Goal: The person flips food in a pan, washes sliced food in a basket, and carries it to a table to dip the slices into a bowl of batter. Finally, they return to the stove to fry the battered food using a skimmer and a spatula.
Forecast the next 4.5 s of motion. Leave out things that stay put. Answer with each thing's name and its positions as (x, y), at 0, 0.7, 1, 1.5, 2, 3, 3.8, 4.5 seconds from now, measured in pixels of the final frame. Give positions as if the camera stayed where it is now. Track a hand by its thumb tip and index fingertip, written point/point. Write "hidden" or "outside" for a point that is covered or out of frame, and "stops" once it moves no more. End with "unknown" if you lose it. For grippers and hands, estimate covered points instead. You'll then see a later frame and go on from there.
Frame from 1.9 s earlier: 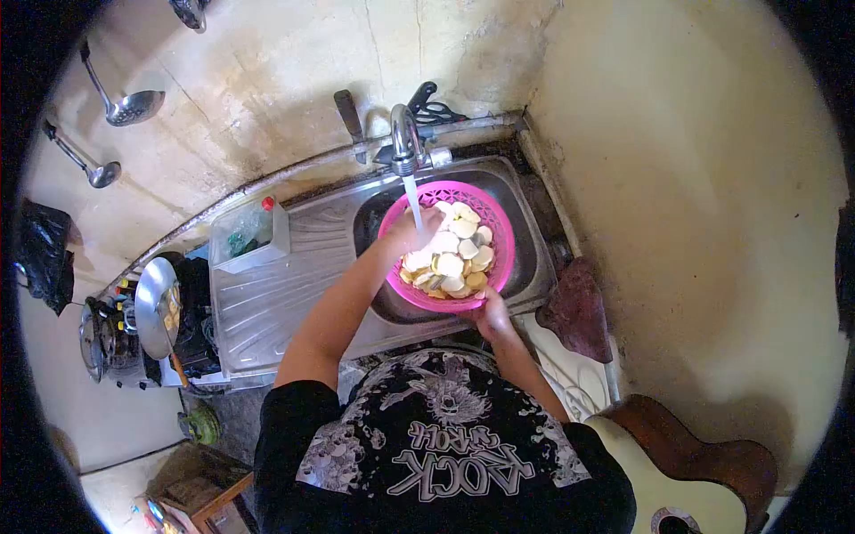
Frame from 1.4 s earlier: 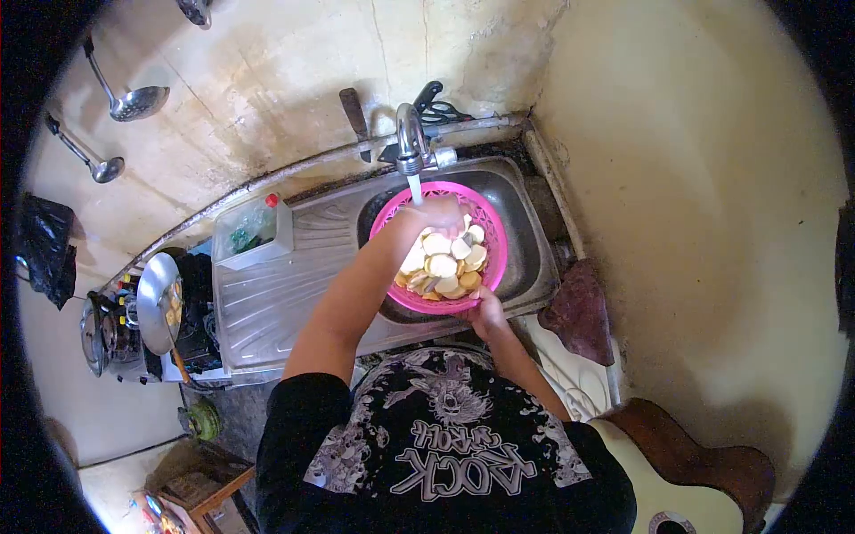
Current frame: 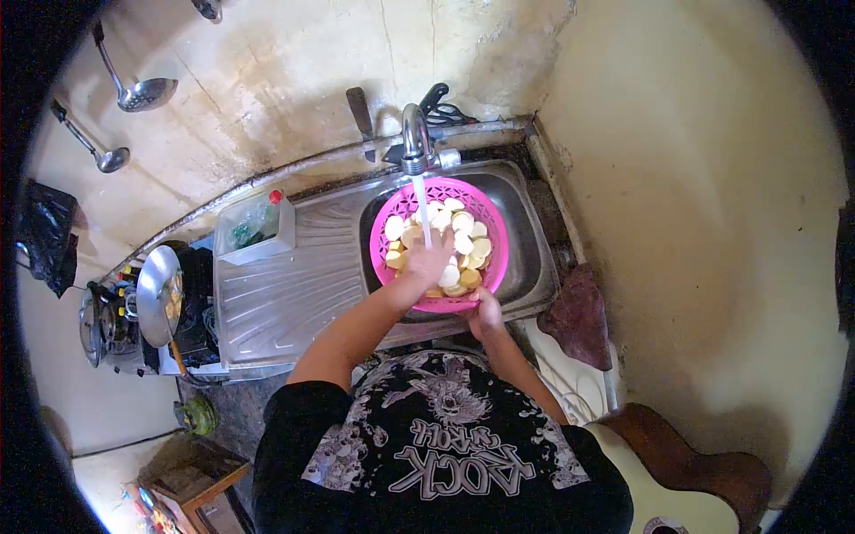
pink plastic basket of sliced food: (440, 244) (448, 238) (441, 245) (441, 246) (437, 240) (440, 237) (467, 240) (392, 241)
left hand: (446, 255)/(449, 230) (449, 253)/(443, 218) (469, 282)/(461, 243) (448, 258)/(445, 251) (470, 277)/(475, 243) (439, 251)/(439, 221) (410, 238)/(400, 215) (376, 282)/(382, 269)
right hand: (471, 292)/(459, 279) (479, 288)/(468, 274) (473, 294)/(461, 279) (471, 291)/(457, 277) (469, 289)/(457, 280) (472, 285)/(463, 271) (503, 282)/(489, 271) (393, 233)/(396, 248)

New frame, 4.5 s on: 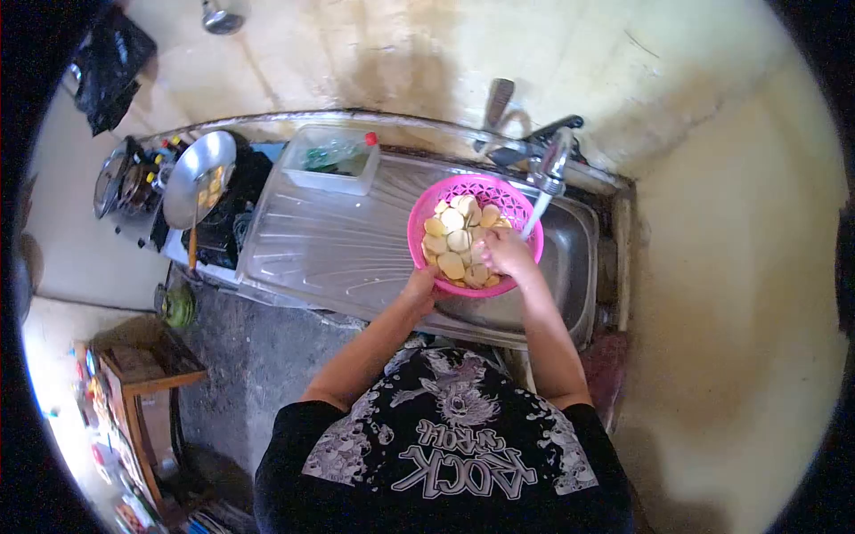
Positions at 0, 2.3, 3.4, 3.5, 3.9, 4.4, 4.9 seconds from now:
pink plastic basket of sliced food: (473, 235) (390, 356) (191, 456) (176, 445) (128, 421) (117, 423) (112, 425)
left hand: (443, 266)/(450, 256) (242, 365)/(246, 356) (183, 482)/(186, 480) (164, 480)/(169, 479) (137, 467)/(137, 463) (109, 456)/(109, 456) (103, 450)/(103, 450)
right hand: (485, 230)/(479, 244) (407, 397)/(419, 379) (218, 480)/(220, 468) (200, 469)/(201, 456) (142, 438)/(143, 431) (123, 429)/(124, 423) (118, 435)/(121, 428)

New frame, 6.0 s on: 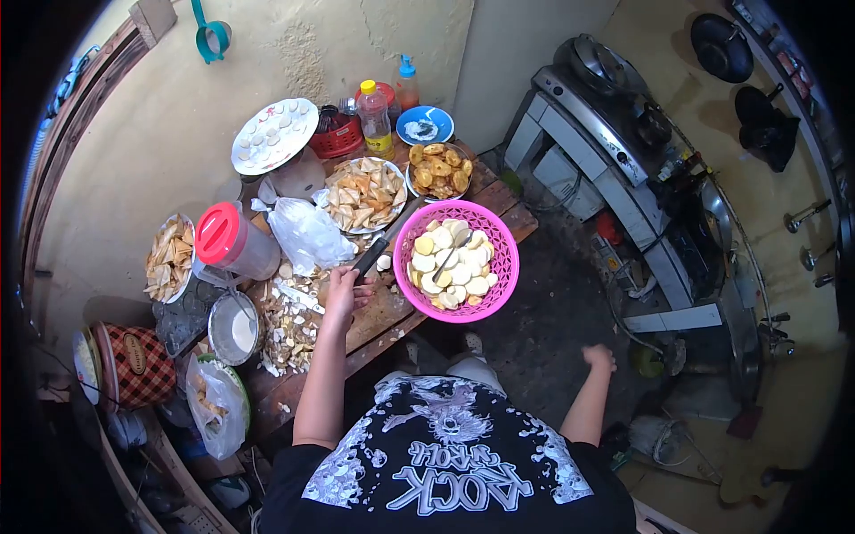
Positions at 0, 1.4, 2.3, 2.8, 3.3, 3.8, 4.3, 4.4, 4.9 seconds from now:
left hand: (355, 269)/(354, 269) (390, 403)/(392, 396) (304, 455)/(302, 443) (293, 476)/(288, 475) (198, 530)/(200, 529) outside outside outside outside
right hand: (582, 340)/(591, 340) (519, 405)/(515, 402) (444, 366)/(437, 365) (392, 378)/(389, 377) (326, 438)/(330, 436) (342, 458)/(345, 455) (328, 471)/(333, 468) (328, 472)/(332, 469) (335, 469)/(340, 466)

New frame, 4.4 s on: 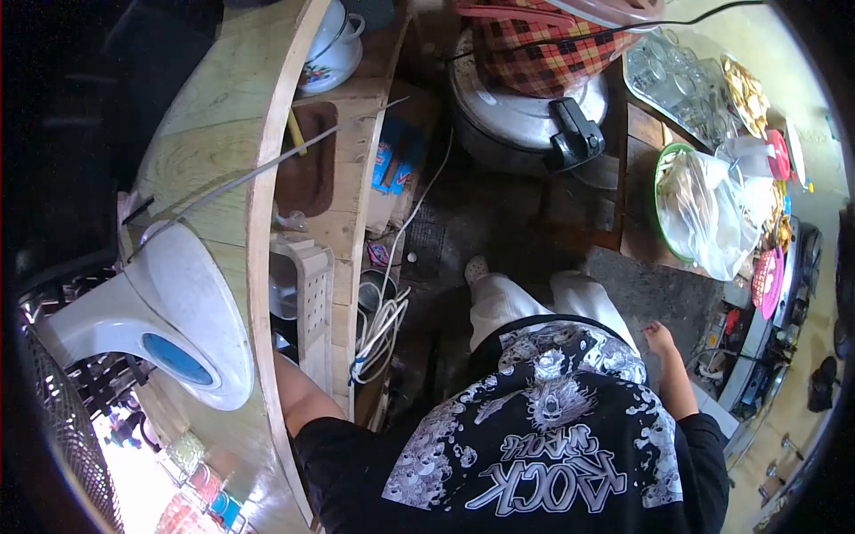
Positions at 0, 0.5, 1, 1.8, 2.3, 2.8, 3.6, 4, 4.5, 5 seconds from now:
metal skimmer with black handle: (774, 242) (774, 242) (774, 242) (774, 242) (782, 249) (789, 267) (798, 283) (797, 283) (794, 281) (796, 275)
clear glass plate: hidden hidden (655, 269) (783, 261) (793, 249) (788, 251) (801, 250) stops
pile of golden fritters: (783, 234) (783, 234) (783, 234) (783, 234) (787, 239) (792, 244) (797, 246) (797, 244) (796, 242) (790, 236)
left hand: (223, 303)/(218, 309) (258, 367)/(245, 373) (639, 333)/(636, 318) (784, 261)/(777, 262) (796, 261)/(790, 257) (790, 258)/(785, 248) (802, 245)/(796, 238) stops
right hand: (647, 331)/(645, 330) (636, 330)/(633, 328) (655, 342)/(653, 343) (785, 302)/(782, 296) (790, 257)/(788, 258) (797, 287)/(796, 290) (805, 329)/(804, 329) (803, 331)/(801, 331) stops

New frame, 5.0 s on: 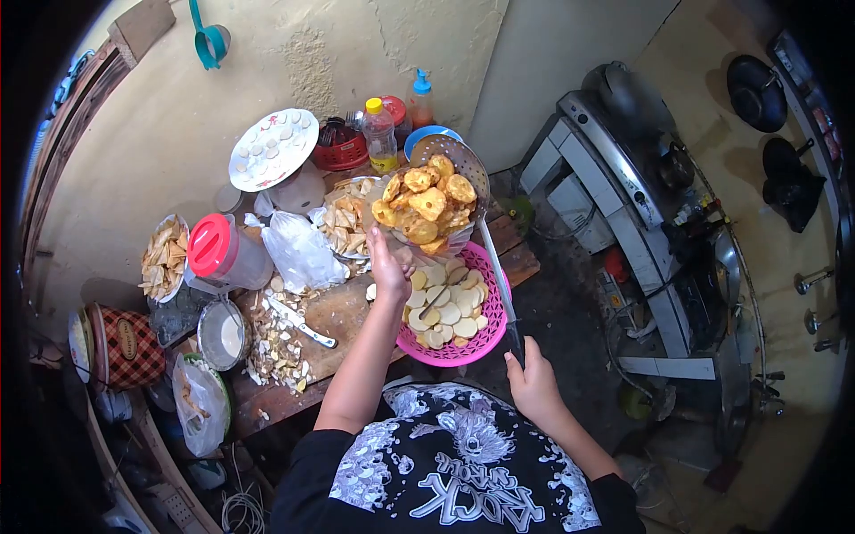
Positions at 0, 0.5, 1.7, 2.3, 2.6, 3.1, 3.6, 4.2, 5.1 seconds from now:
metal skimmer with black handle: (484, 234) (479, 227) (482, 227) (473, 227) (472, 225) (464, 225) stops
clear glass plate: (417, 223) (412, 224) (355, 273) (340, 321) (338, 326) (283, 322) (199, 260) (194, 243) (204, 239)
pile of golden fritters: (425, 203) (412, 207) (352, 260) (335, 306) (334, 314) (277, 310) (197, 252) (191, 237) (198, 233)
left hand: (374, 230)/(381, 220) (365, 230)/(380, 224) (302, 288)/(325, 272) (289, 336)/(310, 317) (290, 348)/(314, 327) (242, 352)/(259, 328) (168, 293)/(187, 278) (164, 268)/(175, 262) (389, 306)/(399, 303)
right hand: (512, 355)/(515, 348) (513, 354)/(523, 337) (529, 288)/(522, 304) (538, 273)/(532, 285) (552, 271)/(545, 283) (357, 272)/(351, 268) (236, 238)/(229, 238) (227, 224)/(224, 222) (557, 282)/(559, 274)

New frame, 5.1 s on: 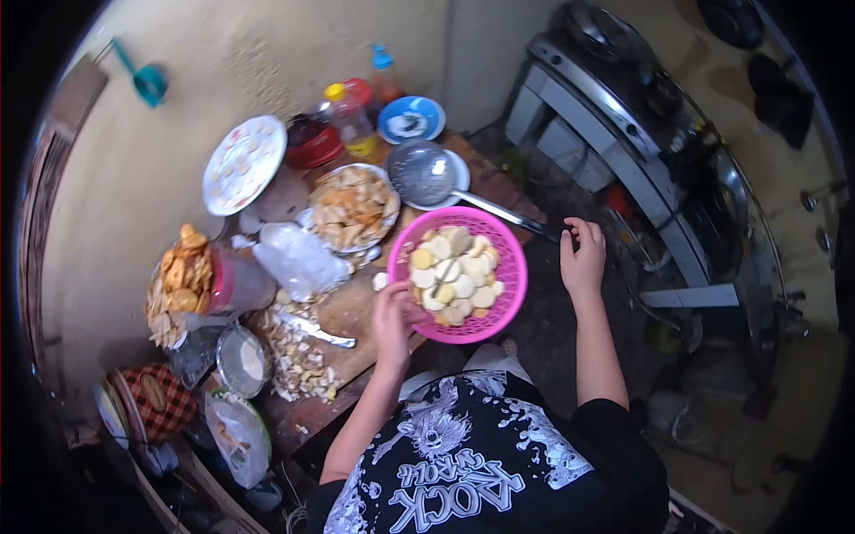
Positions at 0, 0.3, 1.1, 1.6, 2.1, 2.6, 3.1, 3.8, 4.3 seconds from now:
metal skimmer with black handle: (462, 196) (453, 197) (637, 110) (707, 165) (706, 163) (709, 167) stops
left hand: (397, 298)/(408, 291) (558, 233)/(564, 245) (704, 190)/(703, 193) (740, 194)/(737, 199) (742, 197)/(740, 201) (746, 203)/(743, 208) stops
right hand: (569, 235)/(569, 226) (637, 308)/(639, 300) (744, 271)/(751, 268) (744, 240)/(747, 241) (754, 245)/(750, 246) (754, 244)/(752, 244) (755, 237)/(751, 238) (762, 238)/(756, 237) (764, 259)/(764, 252)

